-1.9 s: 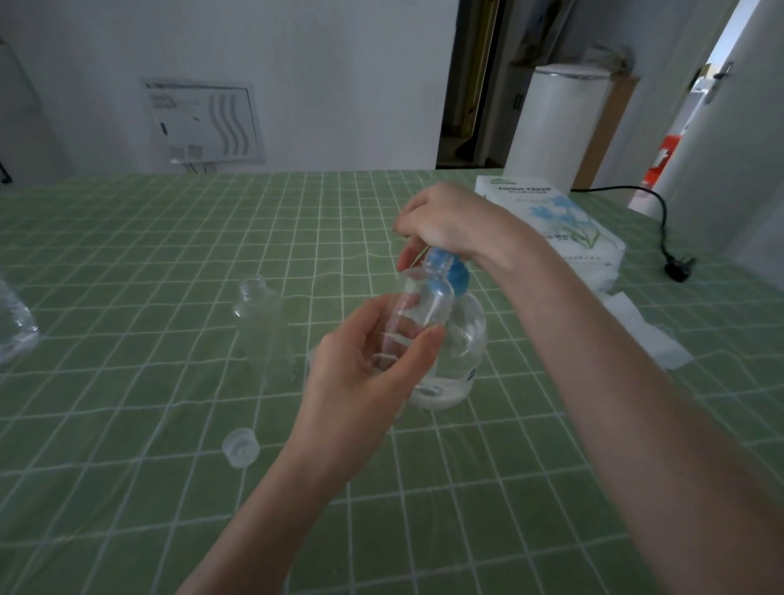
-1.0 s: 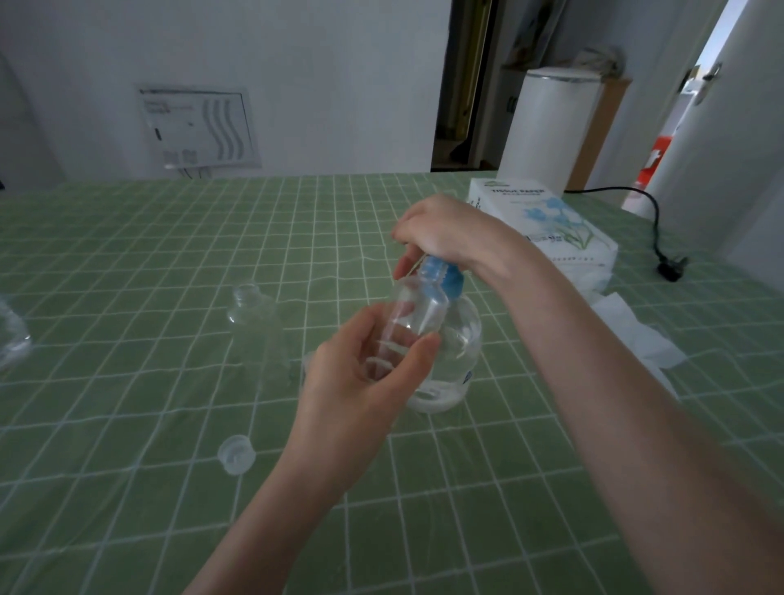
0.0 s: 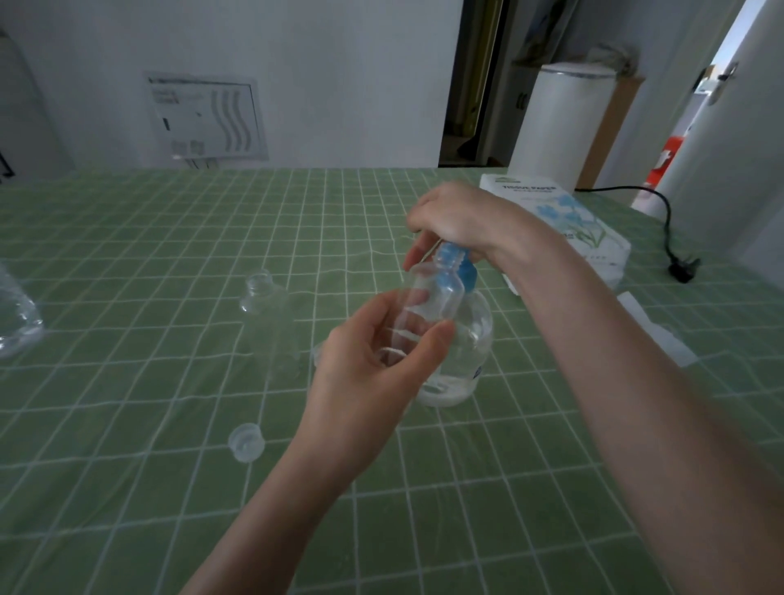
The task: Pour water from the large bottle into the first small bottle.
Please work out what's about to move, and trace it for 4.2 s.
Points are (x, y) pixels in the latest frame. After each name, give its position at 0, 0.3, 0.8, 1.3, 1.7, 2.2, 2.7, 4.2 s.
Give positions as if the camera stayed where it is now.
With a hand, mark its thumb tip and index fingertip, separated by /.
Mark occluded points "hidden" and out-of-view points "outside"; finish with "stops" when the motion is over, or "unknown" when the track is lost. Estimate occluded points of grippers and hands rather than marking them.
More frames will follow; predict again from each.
left hand: (453, 328)/(449, 302) (451, 333)/(450, 321) (449, 333)/(451, 328) (449, 327)/(449, 315) (455, 328)/(455, 313) (446, 334)/(451, 316) (451, 334)/(452, 324) (453, 325)/(455, 303)
right hand: (412, 229)/(405, 237) (411, 233)/(408, 238) (410, 236)/(406, 239) (407, 226)/(399, 232) (405, 219)/(406, 224) (403, 227)/(402, 232) (407, 236)/(403, 240) (385, 190)/(400, 214)

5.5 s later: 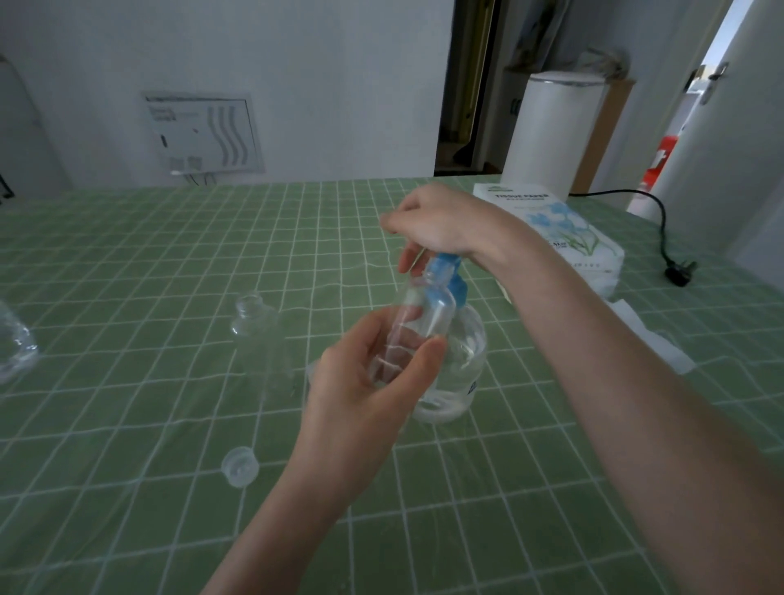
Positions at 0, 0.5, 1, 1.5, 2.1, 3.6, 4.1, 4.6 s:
right hand: (381, 220)/(392, 237) (385, 241)/(391, 250) (379, 242)/(391, 249) (380, 233)/(389, 245) (387, 238)/(391, 245) (391, 249)/(394, 253) (392, 245)/(393, 249) (386, 239)/(387, 239)

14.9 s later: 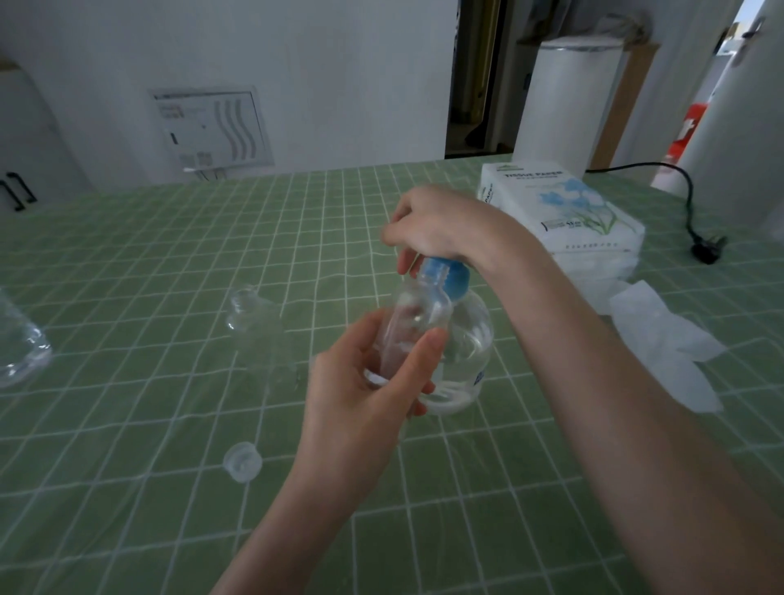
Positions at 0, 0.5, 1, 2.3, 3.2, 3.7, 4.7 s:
left hand: (447, 337)/(449, 331) (452, 329)/(450, 320) (449, 324)/(448, 307) (445, 328)/(447, 307) (445, 338)/(448, 323) (453, 328)/(445, 323) (449, 327)/(449, 312)
right hand: (382, 233)/(387, 239) (384, 223)/(388, 227) (378, 216)/(385, 218) (379, 219)/(386, 222) (379, 234)/(387, 230) (379, 229)/(387, 228) (379, 212)/(385, 208)

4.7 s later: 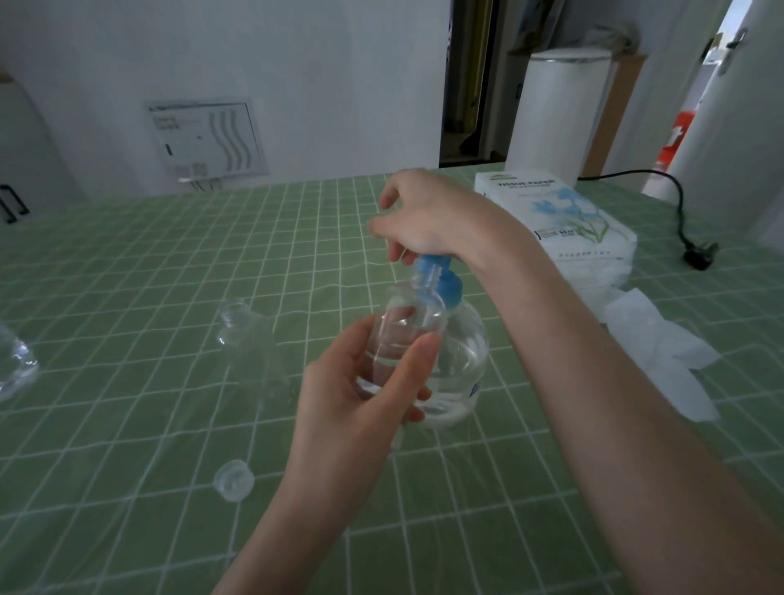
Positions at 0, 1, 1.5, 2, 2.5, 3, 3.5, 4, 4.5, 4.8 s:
left hand: (441, 342)/(442, 326) (444, 352)/(442, 345) (438, 345)/(440, 338) (442, 345)/(440, 335) (442, 346)/(439, 339) (437, 348)/(439, 343) (436, 347)/(442, 336) (440, 348)/(440, 343) (443, 348)/(438, 343) (436, 348)/(439, 333)
right hand: (372, 224)/(377, 219) (375, 244)/(382, 247) (372, 231)/(380, 235) (379, 227)/(385, 228) (373, 243)/(383, 240) (375, 233)/(380, 239) (376, 224)/(381, 224) (375, 237)/(380, 239) (377, 244)/(381, 244) (380, 224)/(382, 226)

